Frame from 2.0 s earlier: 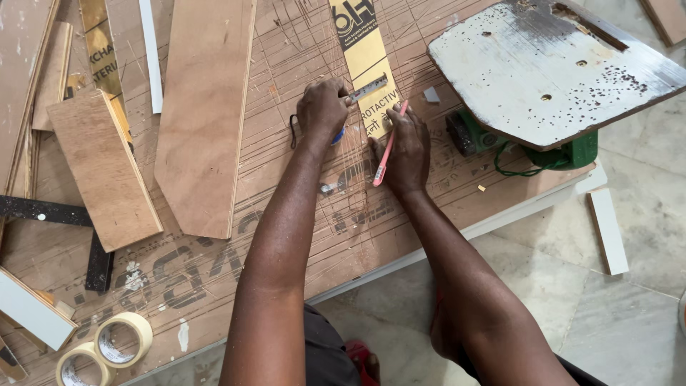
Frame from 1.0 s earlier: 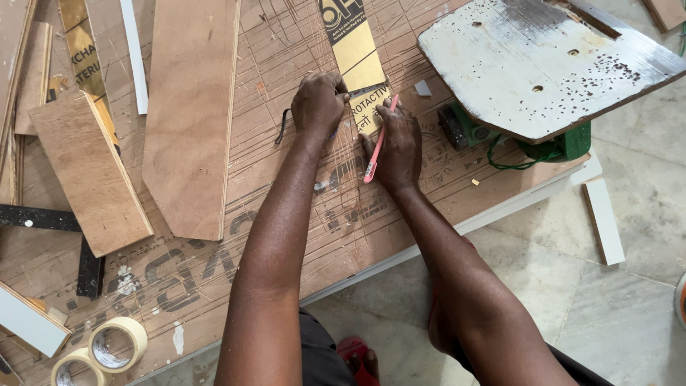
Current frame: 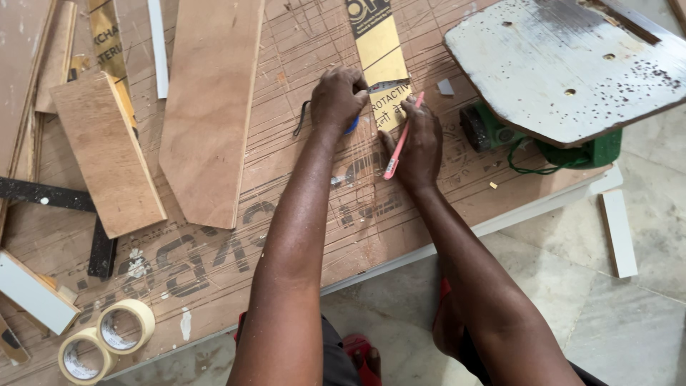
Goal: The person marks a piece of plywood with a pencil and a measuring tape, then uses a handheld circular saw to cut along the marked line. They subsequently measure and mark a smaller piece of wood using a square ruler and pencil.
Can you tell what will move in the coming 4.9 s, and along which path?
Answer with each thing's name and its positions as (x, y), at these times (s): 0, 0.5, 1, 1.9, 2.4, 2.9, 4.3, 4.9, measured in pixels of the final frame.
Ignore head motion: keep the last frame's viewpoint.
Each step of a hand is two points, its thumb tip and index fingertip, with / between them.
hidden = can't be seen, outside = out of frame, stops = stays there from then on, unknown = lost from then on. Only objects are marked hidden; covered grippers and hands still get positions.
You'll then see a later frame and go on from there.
pink pencil: (403, 135) (414, 135) (434, 99) (432, 96) stops
right hand: (383, 130)/(407, 101) (403, 119)/(414, 99) (400, 90)/(402, 89) stops

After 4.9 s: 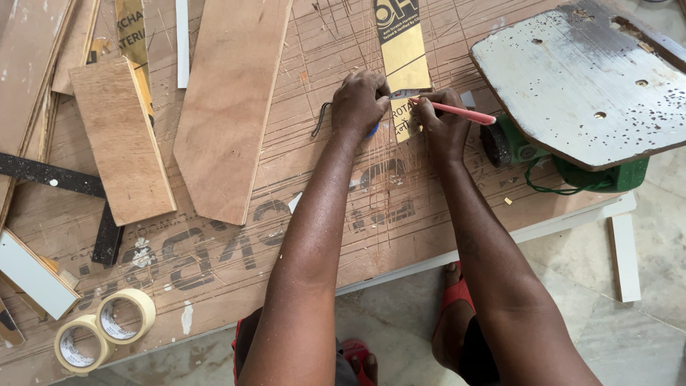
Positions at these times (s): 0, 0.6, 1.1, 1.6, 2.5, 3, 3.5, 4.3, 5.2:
blue tape measure: (371, 128) (368, 121) (369, 121) (369, 121) (369, 120) (368, 119) (368, 120) (246, 219) (206, 253)
pink pencil: (452, 109) (455, 106) (453, 106) (452, 105) (452, 107) (449, 107) (451, 108) (412, 139) (421, 132)
long plywood plank with a cut corner: (230, 106) (230, 106) (230, 106) (230, 106) (230, 106) (230, 106) (230, 106) (230, 106) (211, 91)
left hand: (386, 101)/(382, 98) (384, 88)/(380, 86) (383, 85)/(381, 85) (382, 84)/(381, 84) (381, 83)/(380, 85) (381, 84)/(379, 84) (382, 83)/(381, 84) (235, 182)/(236, 182) (241, 216)/(183, 163)
right hand: (422, 98)/(425, 101) (423, 96)/(426, 98) (422, 95)/(425, 98) (422, 94)/(424, 98) (421, 97)/(425, 100) (418, 97)/(423, 101) (420, 96)/(424, 101) (393, 131)/(421, 105) (399, 131)/(445, 105)

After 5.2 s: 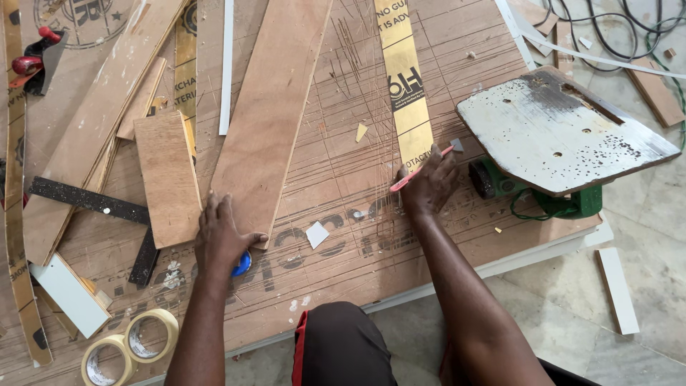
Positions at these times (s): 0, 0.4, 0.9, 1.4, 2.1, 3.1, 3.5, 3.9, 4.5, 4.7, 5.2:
pink pencil: (421, 169) (426, 169) (441, 249) (441, 253) (427, 274) (390, 272) (392, 270) (411, 249) (414, 255) (422, 239) (432, 242)
long plywood plank with a cut corner: (269, 118) (270, 130) (350, 146) (368, 171) (360, 183) (365, 199) (393, 198) (413, 187) (419, 201) (429, 213) (444, 231)
left hand: (268, 241)/(225, 195) (273, 241)/(230, 194) (334, 266)/(310, 212) (327, 281)/(310, 216) (328, 245)/(285, 207) (290, 192)/(283, 194) (319, 215)/(316, 223) (347, 203)/(334, 203) (358, 218)/(343, 217) (348, 209)/(349, 207) (315, 241)/(309, 214)
right hand: (403, 170)/(439, 146) (403, 165)/(444, 145) (438, 243)/(445, 217) (441, 249)/(438, 228) (421, 257)/(418, 245) (371, 265)/(375, 228) (377, 266)/(394, 231) (402, 249)/(415, 217) (403, 263)/(429, 233) (429, 245)/(442, 220) (439, 248)/(451, 223)

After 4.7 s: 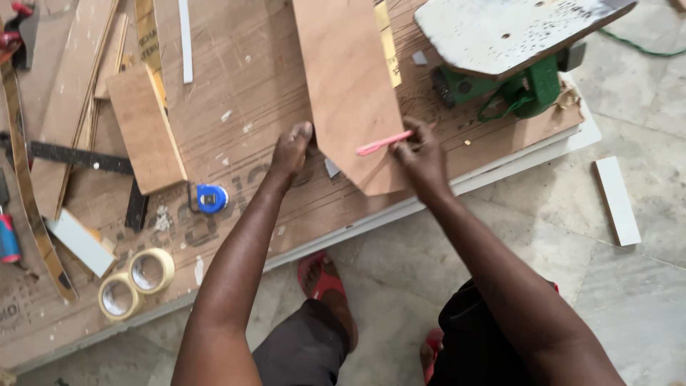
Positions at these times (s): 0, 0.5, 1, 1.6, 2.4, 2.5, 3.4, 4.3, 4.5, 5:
pink pencil: (386, 142) (389, 138) (390, 161) (386, 171) stops
long plywood plank with a cut corner: (348, 84) (352, 88) (348, 70) (347, 67) (347, 72) (346, 71) (347, 73) (347, 69) stops
left hand: (311, 124)/(317, 126) (289, 162)/(280, 137) (334, 123)/(326, 112) (334, 124)/(327, 109) (329, 125)/(325, 111) (329, 124)/(325, 111) (328, 126)/(324, 112) (327, 127)/(321, 109) (328, 127)/(320, 108) (326, 127)/(316, 104)
right hand: (391, 145)/(405, 120) (396, 142)/(407, 115) (388, 167)/(398, 139) (376, 195)/(393, 143) (379, 189)/(393, 144) (379, 188)/(393, 144) (374, 195)/(394, 143) (381, 186)/(393, 144) (380, 189)/(393, 145) (373, 196)/(391, 141)

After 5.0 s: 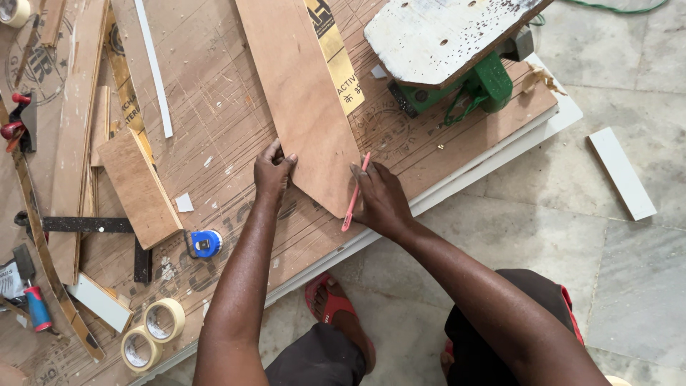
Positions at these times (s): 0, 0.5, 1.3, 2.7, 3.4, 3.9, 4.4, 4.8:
left hand: (296, 157)/(284, 137) (293, 159)/(284, 141) (293, 155)/(285, 148) stops

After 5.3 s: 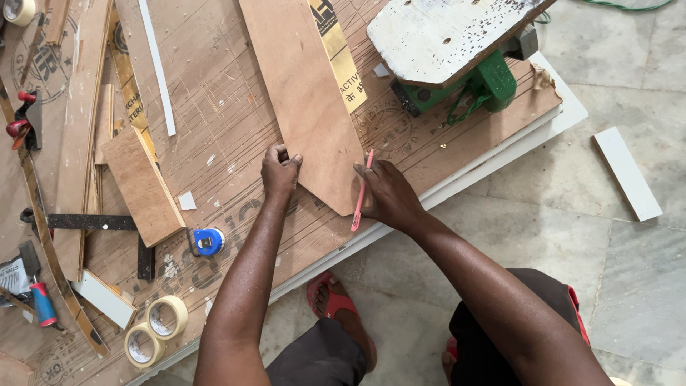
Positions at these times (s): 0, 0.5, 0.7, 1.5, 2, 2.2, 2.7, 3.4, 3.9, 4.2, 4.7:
pink pencil: (362, 191) (363, 190) (363, 190) (364, 190) (360, 185) (355, 178) (301, 48) (307, 53) (299, 44) (283, 56) (194, 50)
long plywood plank with a cut corner: (303, 98) (305, 99) (305, 100) (306, 100) (304, 95) (301, 93) (298, 84) (295, 59) (302, 55) (300, 45) (291, 52)
left hand: (299, 156)/(289, 148) (300, 156)/(289, 148) (300, 156)/(290, 148) (300, 158)/(290, 149) (311, 135)/(316, 109) (322, 136)/(309, 100) (319, 134)/(296, 75) (288, 56)/outside (294, 42)/(286, 13) (308, 5)/(291, 9) (305, 52)/(293, 15)
right hand: (356, 213)/(357, 164) (357, 213)/(357, 163) (357, 213)/(357, 162) (357, 213)/(358, 164) (356, 211)/(356, 161) (353, 200)/(354, 156) (314, 70)/(302, 36) (317, 59)/(312, 45) (316, 55)/(314, 46) (301, 63)/(298, 50) (293, 81)/(291, 72)

